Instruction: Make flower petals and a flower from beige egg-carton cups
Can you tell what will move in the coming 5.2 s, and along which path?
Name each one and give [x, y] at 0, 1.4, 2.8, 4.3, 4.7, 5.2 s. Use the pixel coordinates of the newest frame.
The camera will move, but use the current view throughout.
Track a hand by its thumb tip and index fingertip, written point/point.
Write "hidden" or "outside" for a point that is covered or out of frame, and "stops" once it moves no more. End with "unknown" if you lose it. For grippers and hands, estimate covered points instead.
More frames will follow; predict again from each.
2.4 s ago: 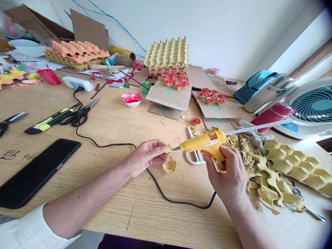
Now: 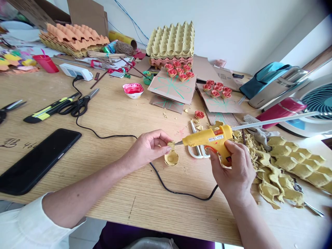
yellow hot glue gun: [213, 137] [208, 135] [200, 140] stops
small rolled beige flower bud: [171, 145] [152, 115] [170, 153] [170, 157] stops
left hand: [172, 150]/[171, 144] [154, 119]/[149, 114] [172, 156]/[176, 152] [170, 167]/[175, 153] stops
right hand: [210, 150]/[222, 142] [204, 148]/[213, 142] [180, 157]/[177, 151] [176, 160]/[169, 155] [175, 161]/[170, 157] [174, 161]/[169, 158]

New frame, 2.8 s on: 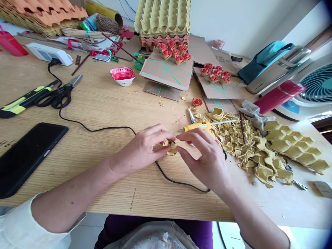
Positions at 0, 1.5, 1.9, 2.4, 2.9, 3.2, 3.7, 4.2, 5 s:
yellow hot glue gun: [201, 127] [201, 127] [201, 127] [201, 127] [201, 127] [201, 127] [201, 127] [203, 128] [186, 125]
small rolled beige flower bud: [169, 143] [169, 147] [169, 147] [169, 148] [169, 148] [171, 148] [172, 148] [171, 140] [164, 126]
beige egg-carton flower: [171, 147] [168, 147] [168, 148] [168, 148] [168, 148] [171, 148] [171, 148] [172, 140] [165, 127]
left hand: [171, 146]/[176, 142] [170, 157]/[174, 143] [170, 158]/[173, 144] [170, 158]/[173, 145] [170, 157]/[172, 145] [170, 158]/[174, 142] [169, 157]/[170, 143] [170, 151]/[171, 135] [169, 139]/[165, 118]
right hand: [180, 147]/[177, 141] [175, 150]/[168, 146] [174, 151]/[168, 147] [173, 151]/[168, 149] [173, 151]/[167, 150] [182, 145]/[175, 140] [203, 133]/[199, 130] [204, 137]/[208, 134] [189, 132]/[192, 133]

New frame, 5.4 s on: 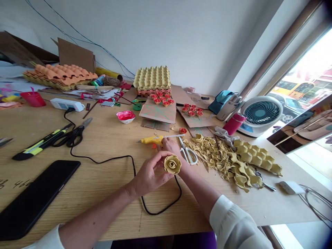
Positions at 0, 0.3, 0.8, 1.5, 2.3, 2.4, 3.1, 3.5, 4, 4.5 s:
white-handled scissors: [188, 153] [181, 146] [189, 151] [188, 161] [187, 163] [187, 163] [187, 165] [189, 156] stops
left hand: [175, 174]/[174, 158] [173, 169]/[171, 154] [173, 167]/[171, 154] [171, 165]/[171, 154] [172, 169]/[173, 156] [172, 170]/[174, 157] [171, 172]/[174, 159] [170, 170]/[173, 155] [170, 169]/[173, 155] [170, 175]/[171, 161]
right hand: [158, 144]/[162, 145] [176, 148]/[178, 147] [189, 157]/[192, 158] [186, 171]/[189, 169] [183, 173]/[188, 171] [183, 174]/[187, 171] [184, 174]/[192, 175] [187, 163]/[195, 167] [194, 162]/[195, 162] [187, 159]/[186, 163]

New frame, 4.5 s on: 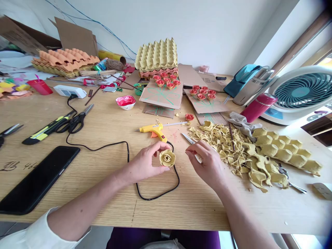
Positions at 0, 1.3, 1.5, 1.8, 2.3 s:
beige egg-carton flower: [167, 158] [161, 163] stops
left hand: [167, 167]/[170, 151] [165, 175]/[167, 162] stops
right hand: [189, 151]/[188, 154] [164, 166]/[160, 165] stops

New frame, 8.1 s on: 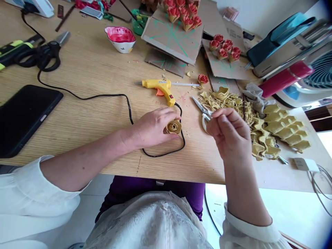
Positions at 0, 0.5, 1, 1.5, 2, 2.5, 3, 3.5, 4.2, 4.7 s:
small rolled beige flower bud: [174, 127] [179, 115] [174, 115] [176, 118] [174, 123] [173, 123] [168, 116] [113, 68] [119, 65] [119, 65]
beige egg-carton flower: [174, 127] [178, 115] [174, 115] [176, 118] [174, 124] [172, 124] [167, 117] [113, 69] [119, 66] [119, 66]
left hand: [180, 136]/[182, 122] [186, 127]/[187, 108] [177, 122]/[182, 108] [176, 124]/[185, 112] [176, 133]/[181, 118] [174, 132]/[179, 118] [167, 122]/[175, 110] [120, 76]/[117, 63] [181, 102]/[186, 99] [184, 122]/[188, 124]
right hand: [219, 116]/[214, 116] [204, 122]/[197, 135] [270, 92]/[262, 98] [276, 115]/[268, 115] [227, 116]/[219, 116] [200, 113]/[195, 117] [203, 114]/[197, 115] [209, 113]/[203, 114] [225, 101]/[219, 100] [219, 96]/[216, 100]

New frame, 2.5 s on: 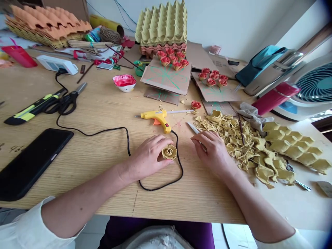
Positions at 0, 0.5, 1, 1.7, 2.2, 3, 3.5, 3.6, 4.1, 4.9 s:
small rolled beige flower bud: [169, 151] [164, 145] [116, 106] [122, 103] stops
beige egg-carton flower: [169, 152] [163, 146] [116, 107] [122, 104] stops
white-handled scissors: [196, 133] [196, 133] [196, 133] [196, 133] [196, 133] [196, 133] [205, 140] [204, 140] [205, 138] [207, 147]
rough beige egg-carton cup: [215, 116] [215, 116] [215, 116] [215, 116] [214, 115] [183, 134] [181, 140] [182, 141] [186, 150] [186, 158]
left hand: [171, 160]/[175, 146] [164, 151]/[170, 139] [122, 112]/[120, 102] [174, 132]/[179, 130] [181, 150]/[185, 152] [186, 144]/[181, 124] [186, 149]/[183, 132] [187, 150]/[184, 133] [187, 160]/[189, 141] [188, 171]/[192, 145]
right hand: [195, 140]/[191, 143] [199, 139]/[193, 141] [204, 139]/[199, 140] [218, 125]/[213, 124] [213, 119]/[212, 121] [192, 142]/[186, 143] [205, 140]/[204, 138] [207, 141]/[208, 141] [207, 143]/[211, 144] [163, 125]/[168, 123]

